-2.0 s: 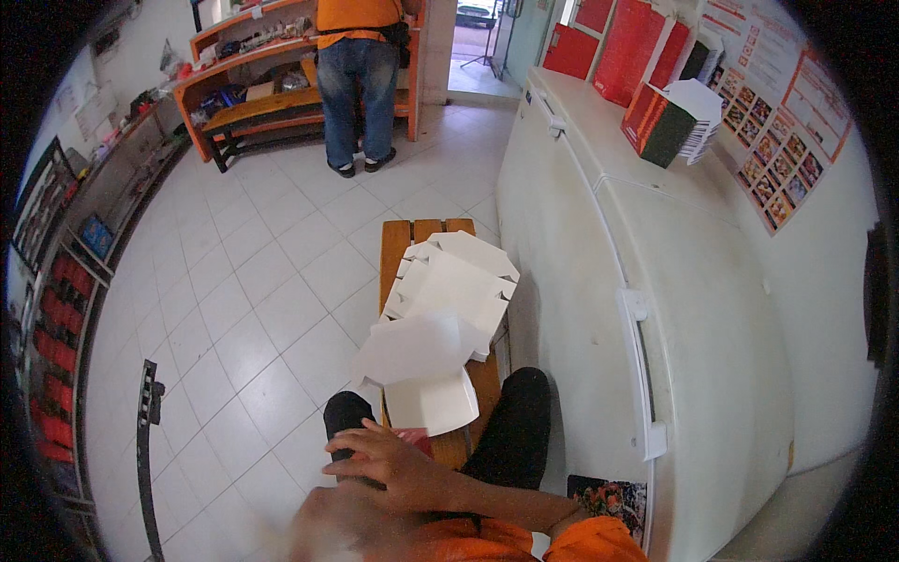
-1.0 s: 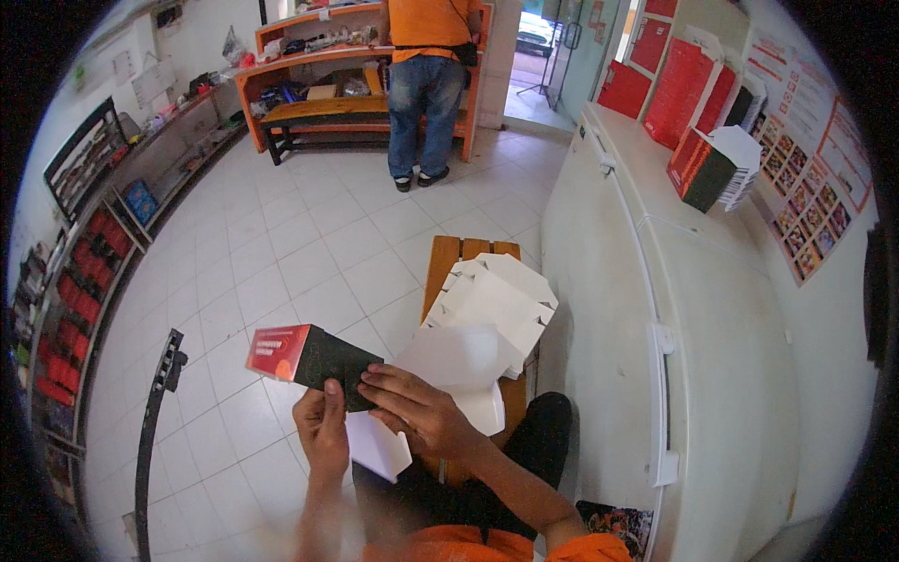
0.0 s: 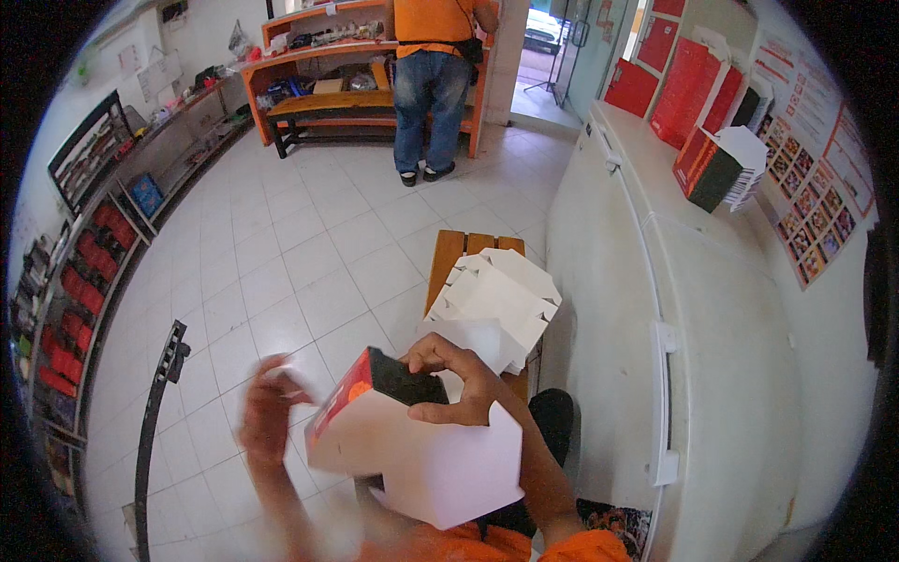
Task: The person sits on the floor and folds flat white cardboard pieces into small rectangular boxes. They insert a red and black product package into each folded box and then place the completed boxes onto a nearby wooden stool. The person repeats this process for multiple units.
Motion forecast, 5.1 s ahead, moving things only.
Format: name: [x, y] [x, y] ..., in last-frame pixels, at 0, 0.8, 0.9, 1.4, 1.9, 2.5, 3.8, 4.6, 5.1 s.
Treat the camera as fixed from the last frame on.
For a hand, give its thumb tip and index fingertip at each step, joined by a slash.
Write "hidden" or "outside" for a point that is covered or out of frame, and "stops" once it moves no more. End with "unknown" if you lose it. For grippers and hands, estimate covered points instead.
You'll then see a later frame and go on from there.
red and black carton with white inside: [400, 436] [402, 420] [402, 385] [457, 386] [470, 382] [465, 382] [460, 379] [462, 376] [463, 371]
red and black carton with white inside: [499, 295] [499, 295] [499, 295] [499, 295] [499, 295] [499, 295] [499, 295] [495, 297] [410, 229]
folded carton with white inside: [471, 340] [471, 340] [471, 340] [425, 365] [392, 382] [382, 387] hidden hidden hidden
left hand: [258, 413]/[287, 376] [406, 485]/[409, 440] [413, 475]/[415, 430] [429, 443]/[434, 407] [430, 444]/[428, 435] [436, 442]/[422, 406] [421, 388]/[415, 371] [422, 387]/[414, 371] [414, 312]/[407, 303]
right hand: [412, 409]/[414, 373] [466, 376]/[468, 351] [490, 379]/[487, 366] [485, 395]/[495, 380] [512, 390]/[520, 369] [442, 449]/[449, 429] [507, 378]/[506, 380] [539, 325]/[544, 329] [441, 331]/[438, 319]

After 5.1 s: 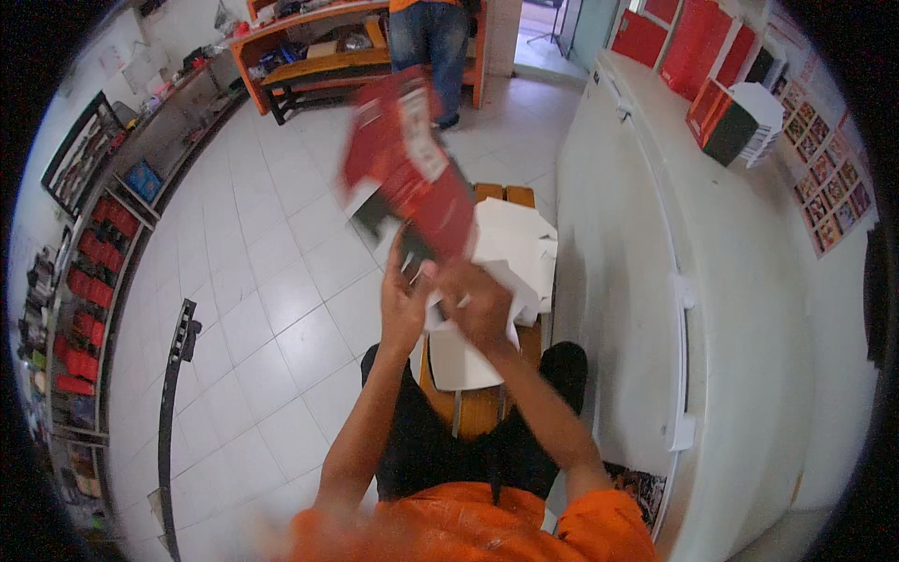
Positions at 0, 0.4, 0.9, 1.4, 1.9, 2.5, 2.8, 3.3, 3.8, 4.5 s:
red and black carton with white inside: [407, 176] [322, 284] [300, 305] [303, 310] [350, 364] [325, 421] [313, 354] [337, 403] [373, 404] [365, 416]
left hand: [418, 264]/[410, 255] [322, 292]/[327, 287] [321, 318]/[342, 305] [306, 328]/[333, 312] [337, 399]/[344, 390] [330, 400]/[322, 377] [236, 428]/[254, 378] [352, 448]/[350, 444] [370, 442]/[369, 438] [365, 434]/[368, 426]
right hand: [447, 283]/[443, 270] [393, 353]/[392, 302] [370, 333]/[358, 300] [348, 341]/[334, 309] [354, 361]/[342, 340] [356, 453]/[344, 403] [385, 358]/[388, 334] [354, 394]/[342, 378] [356, 428]/[336, 405] [359, 419]/[345, 412]

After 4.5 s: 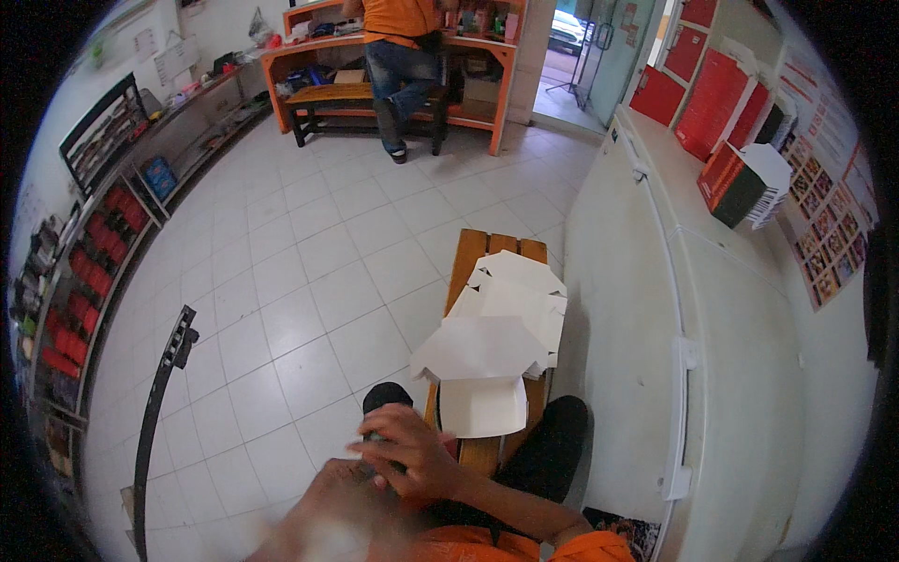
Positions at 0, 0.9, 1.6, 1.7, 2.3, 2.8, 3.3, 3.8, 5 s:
red and black carton with white inside: [480, 377] [480, 377] [480, 377] [480, 377] [480, 377] [480, 377] [458, 386] [438, 395] hidden
red and black carton with white inside: [393, 464] [348, 371] [445, 447] [447, 465] [491, 432] [500, 407] [494, 369] [502, 371] [488, 380]
left hand: [374, 475]/[376, 467] [358, 385]/[377, 375] [297, 418]/[323, 396] [369, 463]/[388, 426] [456, 478]/[472, 455] [473, 475]/[474, 409] [453, 443]/[445, 432] [451, 442]/[445, 433] [441, 442]/[438, 434]
right hand: [373, 461]/[360, 453] [398, 402]/[393, 383] [444, 425]/[448, 375] [451, 431]/[447, 385] [527, 397]/[529, 379] [515, 419]/[527, 407] [528, 381]/[538, 362] [517, 387]/[526, 370] [455, 449]/[463, 431]

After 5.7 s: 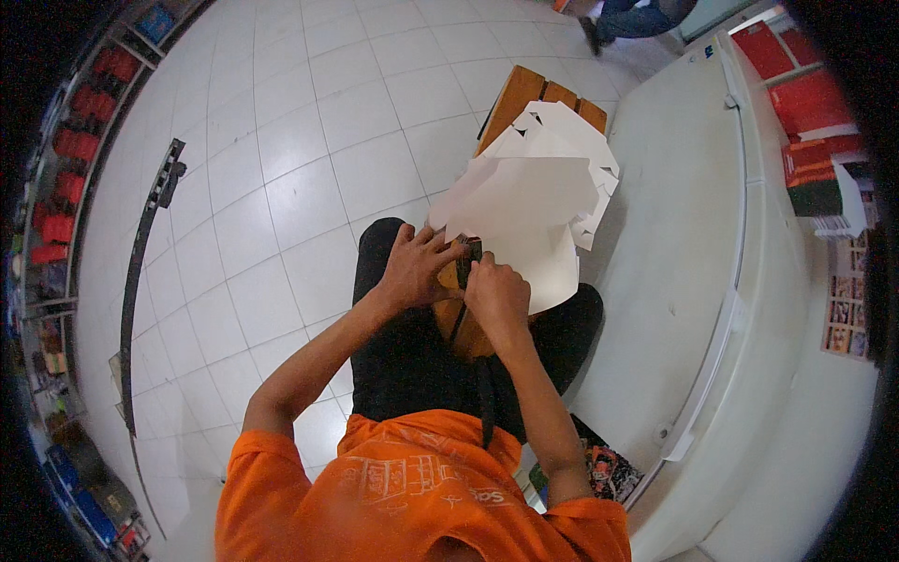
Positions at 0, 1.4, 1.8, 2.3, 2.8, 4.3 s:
red and black carton with white inside: [520, 236] [508, 234] [507, 234] [512, 232] [571, 261] [571, 261]
red and black carton with white inside: [565, 140] [565, 140] [565, 140] [560, 149] [500, 34] [353, 183]
left hand: [447, 296]/[465, 249] [461, 226]/[453, 221] [452, 225]/[447, 222] [458, 225]/[453, 218] [496, 223]/[468, 172] [317, 263]/[328, 247]
right hand: [474, 265]/[486, 267] [552, 255]/[553, 253] [572, 248]/[560, 252] [586, 207]/[593, 213] [490, 246]/[502, 221] [403, 242]/[389, 188]

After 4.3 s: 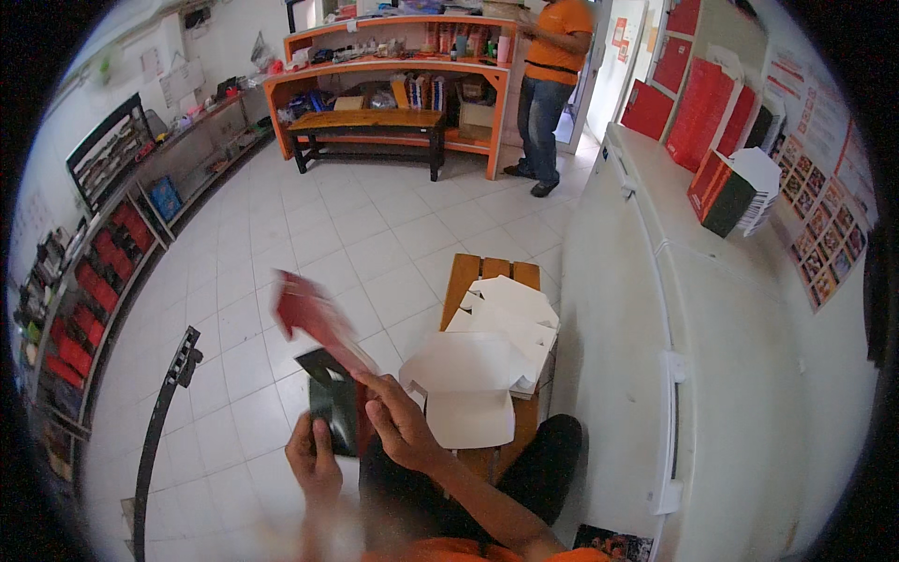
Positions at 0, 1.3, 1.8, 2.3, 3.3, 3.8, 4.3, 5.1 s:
red and black carton with white inside: [334, 372] [330, 436] [382, 463] [390, 451] [325, 405] [309, 411] [324, 396] [431, 447]
left hand: [319, 422]/[326, 414] [320, 488]/[318, 475] [364, 499]/[364, 499] [363, 484]/[361, 483] [318, 424]/[330, 411] [355, 430]/[369, 452] [350, 420]/[370, 446] [396, 499]/[386, 455]
right hand: [367, 403]/[355, 373] [372, 418]/[371, 387] [362, 486]/[351, 470] [357, 474]/[349, 463] [383, 451]/[362, 433] [371, 435]/[371, 419] [368, 430]/[378, 416] [473, 417]/[453, 415]

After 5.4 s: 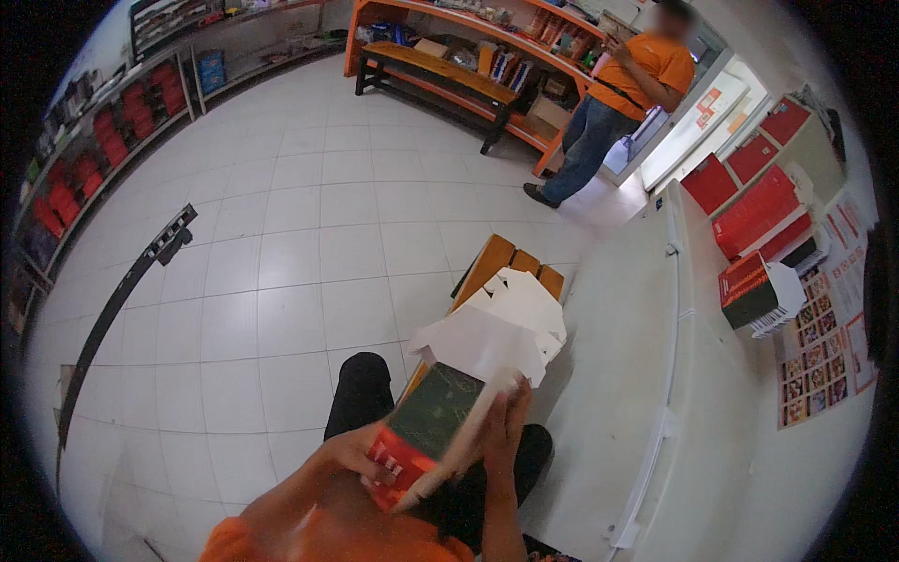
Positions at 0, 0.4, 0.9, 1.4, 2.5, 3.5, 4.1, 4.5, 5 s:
red and black carton with white inside: [478, 347] [478, 347] hidden hidden [463, 375] hidden hidden hidden hidden
red and black carton with white inside: [438, 429] [434, 400] [476, 368] [484, 385] [544, 399] [482, 382] [482, 377] [468, 383] [465, 372]
left hand: [391, 486]/[408, 435] [417, 477]/[433, 447] [443, 460]/[440, 373] [430, 469]/[456, 393] [421, 423]/[430, 406] [436, 441]/[429, 430] [433, 440]/[432, 395] [439, 435]/[432, 397] [426, 359]/[423, 355]
right hand: [492, 401]/[509, 379] [499, 417]/[490, 401] [531, 423]/[527, 398] [545, 420]/[526, 407] [555, 422]/[570, 415] [513, 397]/[531, 379] [443, 412]/[455, 416] [491, 389]/[497, 390] [506, 398]/[506, 395]

